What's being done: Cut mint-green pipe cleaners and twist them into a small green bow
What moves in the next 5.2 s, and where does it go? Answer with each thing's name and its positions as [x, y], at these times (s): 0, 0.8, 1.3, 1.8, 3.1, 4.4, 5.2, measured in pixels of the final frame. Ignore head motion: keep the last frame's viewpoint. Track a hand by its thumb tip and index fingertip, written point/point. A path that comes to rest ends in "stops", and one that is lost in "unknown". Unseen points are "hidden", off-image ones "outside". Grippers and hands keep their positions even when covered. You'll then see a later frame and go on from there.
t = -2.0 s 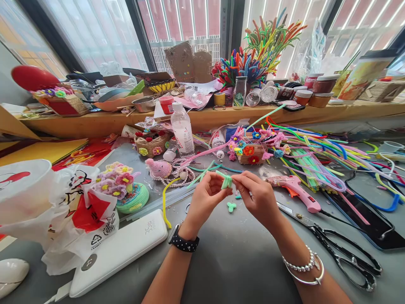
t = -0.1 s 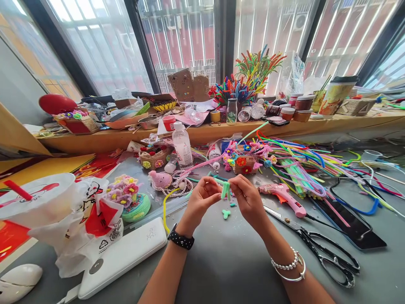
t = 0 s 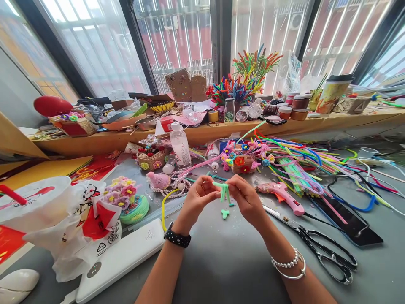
mint-green pipe cleaner bow with long ends: [224, 190] [221, 184] [221, 186] [216, 196] [218, 187] [217, 192] [214, 197]
left hand: [222, 193]/[213, 185] [219, 182]/[212, 182] [220, 184]/[218, 187] [216, 195]/[217, 194] [219, 185]/[220, 187] [217, 192]/[220, 189] [216, 187]/[218, 193]
right hand: [229, 185]/[224, 194] [228, 182]/[222, 187] [226, 187]/[225, 193] [221, 197]/[218, 200] [220, 192]/[220, 198] [218, 194]/[220, 206] [218, 194]/[216, 202]

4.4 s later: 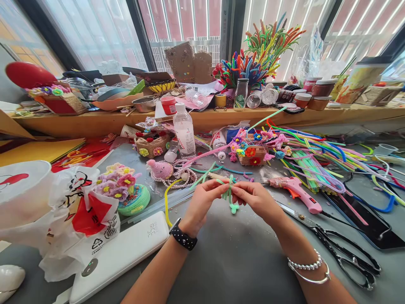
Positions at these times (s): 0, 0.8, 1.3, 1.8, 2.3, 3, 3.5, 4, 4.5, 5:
mint-green pipe cleaner bow with long ends: [229, 186] [226, 191] [231, 183] [230, 182] [227, 184] [230, 185] [228, 191] [225, 193] [229, 183] [230, 184]
right hand: [231, 188]/[232, 201] [229, 188]/[226, 197] [235, 185]/[230, 190] [235, 183]/[230, 189] [234, 184]/[230, 189] [233, 185]/[228, 188] [229, 189]/[225, 191] [226, 193]/[222, 195] [232, 186]/[227, 187] [232, 188]/[228, 187]

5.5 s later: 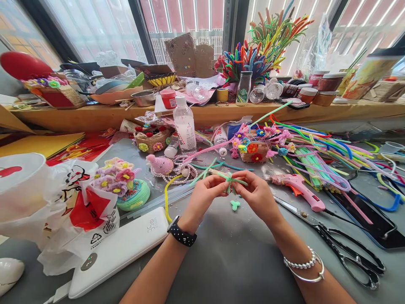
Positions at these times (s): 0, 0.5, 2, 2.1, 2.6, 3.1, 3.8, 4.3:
mint-green pipe cleaner bow with long ends: [228, 181] [226, 183] [229, 179] [229, 179] [229, 184] [230, 186] [232, 191] [234, 191]
left hand: [232, 184]/[231, 183] [227, 180]/[229, 181] [234, 185]/[223, 177] [235, 186]/[224, 179] [235, 191]/[232, 181] [238, 193]/[233, 183] [241, 197]/[232, 183] [236, 191]/[234, 183]
right hand: [233, 185]/[231, 180] [235, 184]/[229, 183] [234, 180]/[231, 183] [233, 180]/[231, 184] [233, 183]/[231, 190] [233, 182]/[231, 189] [232, 186]/[240, 198] [233, 185]/[240, 196]

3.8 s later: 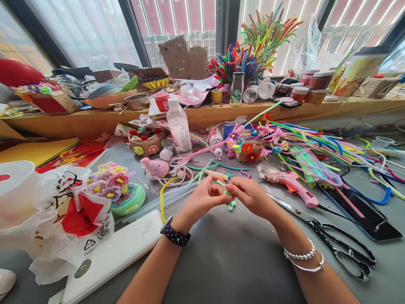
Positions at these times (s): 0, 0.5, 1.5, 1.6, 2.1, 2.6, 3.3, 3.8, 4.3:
mint-green pipe cleaner bow with long ends: [227, 191] [228, 192] [222, 185] [222, 185] [223, 183] [220, 180] [217, 177] stops
left hand: [234, 197]/[226, 183] [230, 191]/[228, 183] [223, 179]/[229, 182] [223, 179]/[229, 182] [226, 184]/[229, 184] [221, 181]/[224, 180] stops
right hand: [226, 186]/[234, 198] [227, 185]/[234, 196] [231, 178]/[230, 186] [231, 179]/[230, 186] [229, 180]/[229, 187] [229, 187]/[224, 175] [224, 190]/[220, 177] stops

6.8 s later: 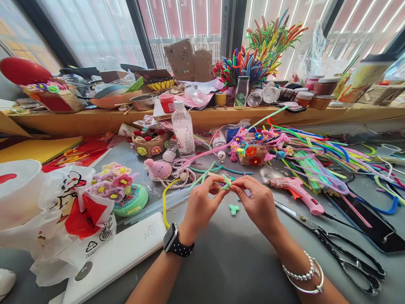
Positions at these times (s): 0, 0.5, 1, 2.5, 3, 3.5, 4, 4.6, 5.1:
mint-green pipe cleaner bow with long ends: [227, 183] [225, 190] [228, 193] [196, 169] [184, 165] [211, 175] [218, 180] [220, 183] [224, 187]
short mint-green pipe cleaner piece: [204, 177] [204, 177] [204, 177] [204, 177] [197, 176] [213, 173] [219, 176] [222, 176] [230, 178]
left hand: [229, 190]/[229, 184] [229, 195]/[233, 202] [234, 199]/[235, 211] [203, 174]/[201, 173] [193, 170]/[193, 168] [217, 180]/[217, 178] [223, 186]/[223, 184] [228, 190]/[230, 188] [230, 192]/[232, 193]
right hand: [233, 186]/[230, 189] [230, 189]/[229, 195] [230, 192]/[234, 203] [210, 185]/[206, 182] [212, 181]/[210, 183] [224, 183]/[222, 173] [223, 183]/[227, 170] [226, 183]/[225, 180] [230, 180]/[229, 185]

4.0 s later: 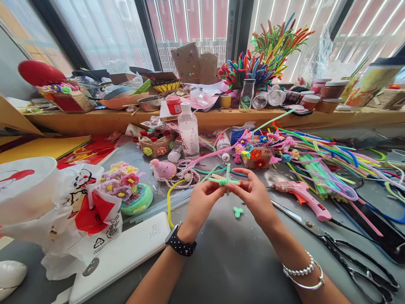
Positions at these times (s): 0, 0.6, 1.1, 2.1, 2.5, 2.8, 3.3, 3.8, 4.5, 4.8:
mint-green pipe cleaner bow with long ends: [223, 182] [226, 184] [229, 189] [227, 190] [229, 191] [230, 191] [226, 185] stops
short mint-green pipe cleaner piece: [228, 177] [230, 177] [237, 179] [234, 183] [236, 186] [235, 186] [231, 183] [230, 192] [227, 188] [227, 189]
left hand: [229, 187]/[229, 185] [233, 192]/[236, 190] [235, 193]/[238, 195] [234, 194]/[234, 203] [236, 195]/[235, 204] [236, 196]/[236, 207] [234, 190]/[234, 199] [232, 190]/[234, 200] [228, 189]/[228, 198] [229, 189]/[227, 201]
right hand: [228, 184]/[232, 171] [232, 185]/[230, 181] [235, 182]/[235, 186] [232, 186]/[232, 187] [234, 184]/[234, 188] [233, 184]/[234, 187] [237, 188]/[230, 174] [237, 190]/[224, 183] stops

